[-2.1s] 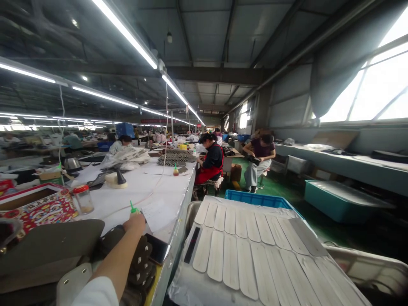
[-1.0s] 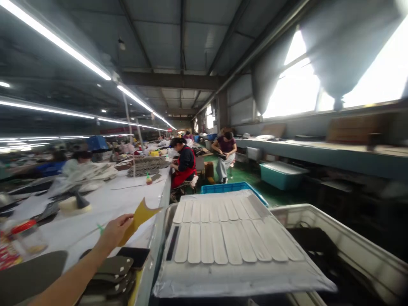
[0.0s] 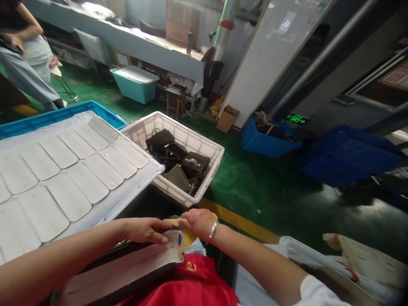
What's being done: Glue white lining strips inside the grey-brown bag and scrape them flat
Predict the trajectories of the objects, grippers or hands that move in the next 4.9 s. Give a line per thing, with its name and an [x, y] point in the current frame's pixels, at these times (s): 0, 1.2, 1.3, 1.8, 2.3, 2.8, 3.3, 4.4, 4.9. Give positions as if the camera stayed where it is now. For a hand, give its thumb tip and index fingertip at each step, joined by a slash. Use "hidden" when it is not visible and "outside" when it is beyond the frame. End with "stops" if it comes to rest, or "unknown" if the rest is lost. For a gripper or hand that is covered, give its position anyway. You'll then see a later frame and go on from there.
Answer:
yellow plastic scraper: [185, 231] [180, 230] [180, 231] [182, 230] [185, 230] [189, 224] [197, 225] [206, 260] [195, 208]
grey-brown bag: [121, 272] [133, 251] [133, 253] [129, 256] [128, 262] [129, 268] [135, 269] [114, 280] [110, 278]
left hand: [168, 245]/[181, 232] [154, 226]/[173, 240] [159, 222]/[171, 237] [161, 237]/[173, 239] [171, 233]/[178, 243] [175, 236]/[184, 240] [180, 246]/[183, 237] [168, 271]/[172, 228] [166, 278]/[169, 235]
right hand: [179, 220]/[185, 223] [165, 222]/[176, 223] [165, 220]/[175, 222] [165, 227]/[174, 224] [162, 233]/[173, 229] [167, 234]/[177, 232] [173, 235]/[181, 237] [199, 257]/[198, 253] [189, 210]/[183, 204]

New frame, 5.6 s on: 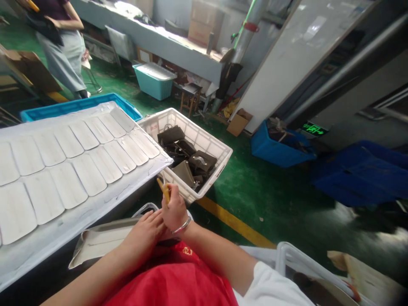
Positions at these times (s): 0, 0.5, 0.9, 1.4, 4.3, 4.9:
yellow plastic scraper: [166, 192] [212, 225] [203, 194] [185, 190] [179, 250] [177, 241]
grey-brown bag: [118, 241] [124, 247] [125, 244] [125, 246] [119, 243] [116, 242]
right hand: [166, 195]/[168, 186] [205, 216]/[202, 223] [194, 194]/[192, 190] [176, 189]/[174, 190] [181, 247]/[173, 243] [180, 239]/[174, 241]

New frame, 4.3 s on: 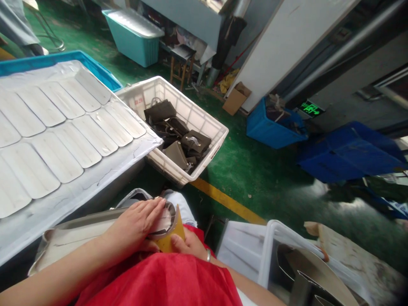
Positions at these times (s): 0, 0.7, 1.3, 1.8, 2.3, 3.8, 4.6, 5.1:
yellow plastic scraper: [171, 239] [168, 231] [166, 215] [163, 200] [93, 207] [69, 197] [96, 197] [120, 219]
grey-brown bag: [99, 238] [95, 237] [101, 240] [114, 245] [109, 238] [122, 230] [95, 234] [107, 239]
left hand: [159, 247]/[165, 203] [160, 239]/[165, 202] [166, 235]/[163, 200] [111, 246]/[112, 213] [29, 243]/[64, 216] [42, 230]/[76, 227] [48, 210]/[73, 226] [24, 237]/[66, 221]

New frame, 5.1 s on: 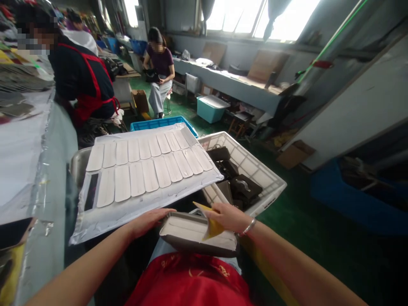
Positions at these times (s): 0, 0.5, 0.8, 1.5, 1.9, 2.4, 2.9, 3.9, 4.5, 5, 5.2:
yellow plastic scraper: [213, 223] [203, 261] [205, 268] [193, 253] [169, 276] [152, 265] [156, 256] hidden [164, 252] [252, 260] [262, 258]
grey-brown bag: [196, 235] [181, 240] [188, 239] [201, 236] [202, 241] [199, 236] [202, 230] [200, 218] [209, 234] [201, 239] [200, 237]
left hand: [168, 210]/[176, 211] [173, 219]/[178, 215] [169, 221]/[176, 214] [171, 218]/[177, 213] [159, 214]/[174, 212] [148, 210]/[171, 211] [164, 207]/[175, 209] [188, 214]/[183, 214] [185, 209]/[183, 206] [163, 219]/[170, 213] [166, 219]/[169, 213]
right hand: [206, 211]/[214, 220] [199, 246]/[197, 247] [203, 255]/[201, 256] [198, 240]/[194, 241] [173, 265]/[172, 263] [157, 247]/[155, 254] [167, 239]/[157, 253] unknown

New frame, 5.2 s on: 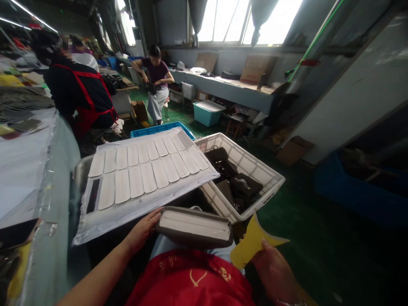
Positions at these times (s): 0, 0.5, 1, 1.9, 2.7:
yellow plastic scraper: [252, 242] [268, 238] [267, 238] [230, 194] hidden
left hand: [161, 212]/[166, 208] [159, 217]/[167, 208] [212, 233]/[215, 217] [224, 250]/[228, 225] [223, 245]/[229, 222]
right hand: [262, 237]/[255, 235] [274, 232]/[265, 224] [270, 229]/[265, 223] [224, 195]/[224, 193] unknown

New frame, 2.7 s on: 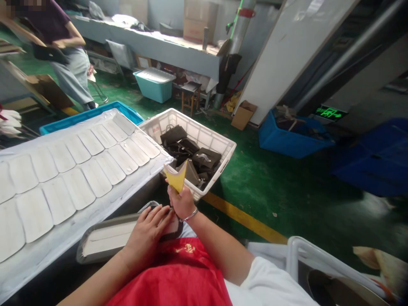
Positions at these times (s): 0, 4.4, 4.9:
grey-brown bag: [126, 236] [136, 221] [136, 221]
grey-brown base panel with metal studs: hidden [92, 279] [123, 240]

